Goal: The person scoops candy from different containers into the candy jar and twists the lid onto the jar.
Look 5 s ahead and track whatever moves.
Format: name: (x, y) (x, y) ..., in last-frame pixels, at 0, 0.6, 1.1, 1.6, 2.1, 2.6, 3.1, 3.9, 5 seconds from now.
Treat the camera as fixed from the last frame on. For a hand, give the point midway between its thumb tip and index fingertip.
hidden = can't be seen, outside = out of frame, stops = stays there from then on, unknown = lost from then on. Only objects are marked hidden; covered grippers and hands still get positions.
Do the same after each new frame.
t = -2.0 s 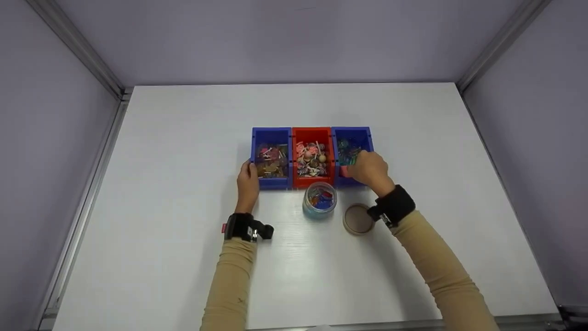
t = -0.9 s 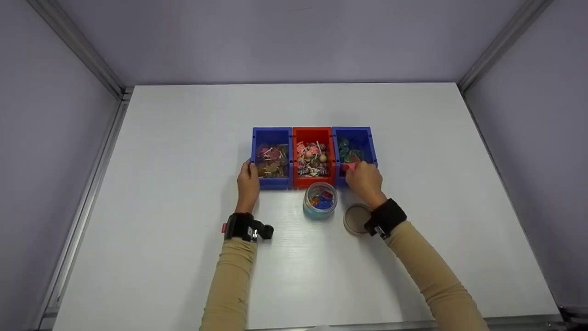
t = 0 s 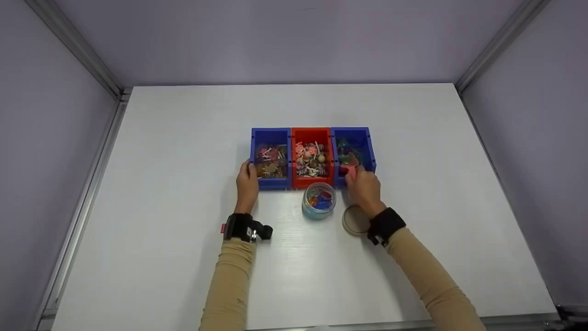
pink plastic scoop: (351, 163) (351, 163) (351, 162) (351, 162) (351, 162) (351, 161) (352, 160) (359, 168) (351, 197)
left hand: (254, 160) (253, 160) (253, 164) (280, 182) (318, 198) stops
right hand: (352, 172) (351, 173) (354, 174) (354, 173) (355, 174) (355, 174) (357, 171) (368, 182) (365, 207)

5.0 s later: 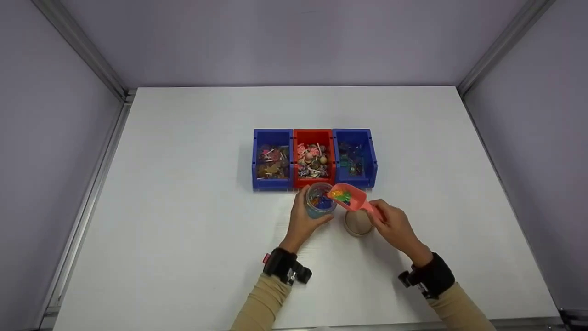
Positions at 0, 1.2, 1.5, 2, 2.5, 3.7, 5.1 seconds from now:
pink plastic scoop: (352, 199) (349, 200) (348, 200) (349, 199) (348, 200) (358, 185) (359, 171)
left hand: (321, 198) (322, 196) (322, 196) (322, 195) (320, 196) (252, 160) unknown
right hand: (367, 208) (364, 207) (363, 205) (363, 205) (365, 206) (374, 191) (370, 164)

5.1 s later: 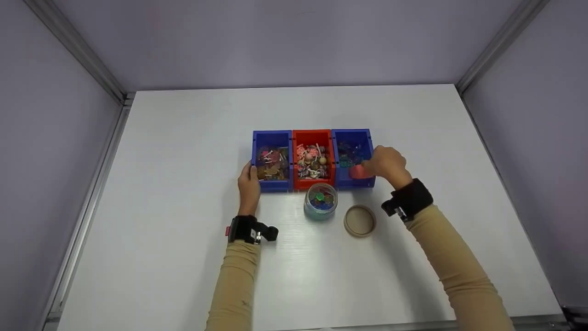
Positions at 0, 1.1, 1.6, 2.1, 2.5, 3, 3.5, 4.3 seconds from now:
right hand: (369, 164) (360, 166) (359, 168) (363, 169) (358, 175) (357, 175) (359, 171) (362, 173)

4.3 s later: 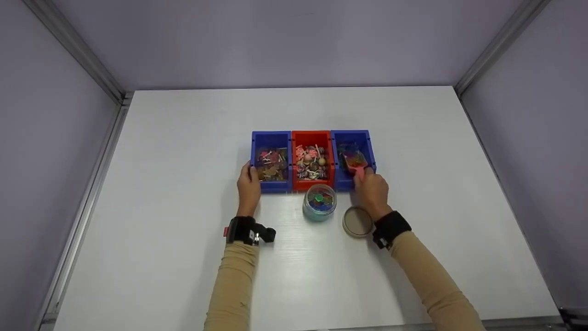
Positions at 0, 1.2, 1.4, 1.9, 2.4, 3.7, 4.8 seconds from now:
pink plastic scoop: (356, 164) (356, 163) (357, 163) (359, 168) (355, 181) (350, 199) (346, 196)
right hand: (361, 175) (363, 175) (365, 176) (368, 180) (368, 192) (366, 205) (361, 196)

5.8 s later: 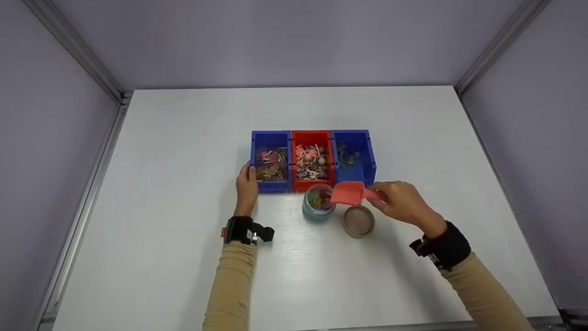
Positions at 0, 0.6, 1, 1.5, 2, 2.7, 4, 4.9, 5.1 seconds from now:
pink plastic scoop: (351, 193) (360, 175) (361, 171) (355, 173) (349, 171) (357, 165) stops
right hand: (369, 195) (375, 181) (371, 177) (366, 174) (353, 171) (364, 171) (357, 170) (363, 176) (362, 176)

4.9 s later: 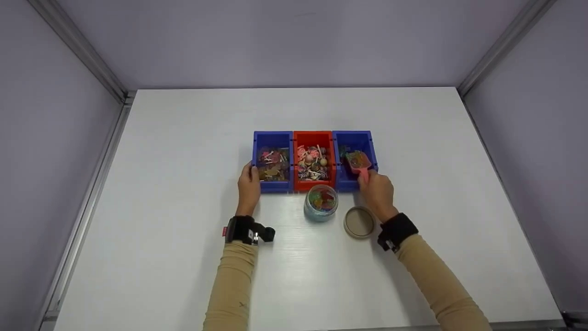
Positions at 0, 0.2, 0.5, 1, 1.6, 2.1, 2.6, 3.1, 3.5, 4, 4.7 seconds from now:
pink plastic scoop: (359, 164) (359, 164) (357, 164) (358, 166) (362, 169) (361, 174) (355, 185) (350, 197) stops
right hand: (364, 177) (364, 177) (364, 177) (365, 176) (372, 179) (373, 183) (370, 194) (366, 204) (364, 206) (366, 204) (361, 199)

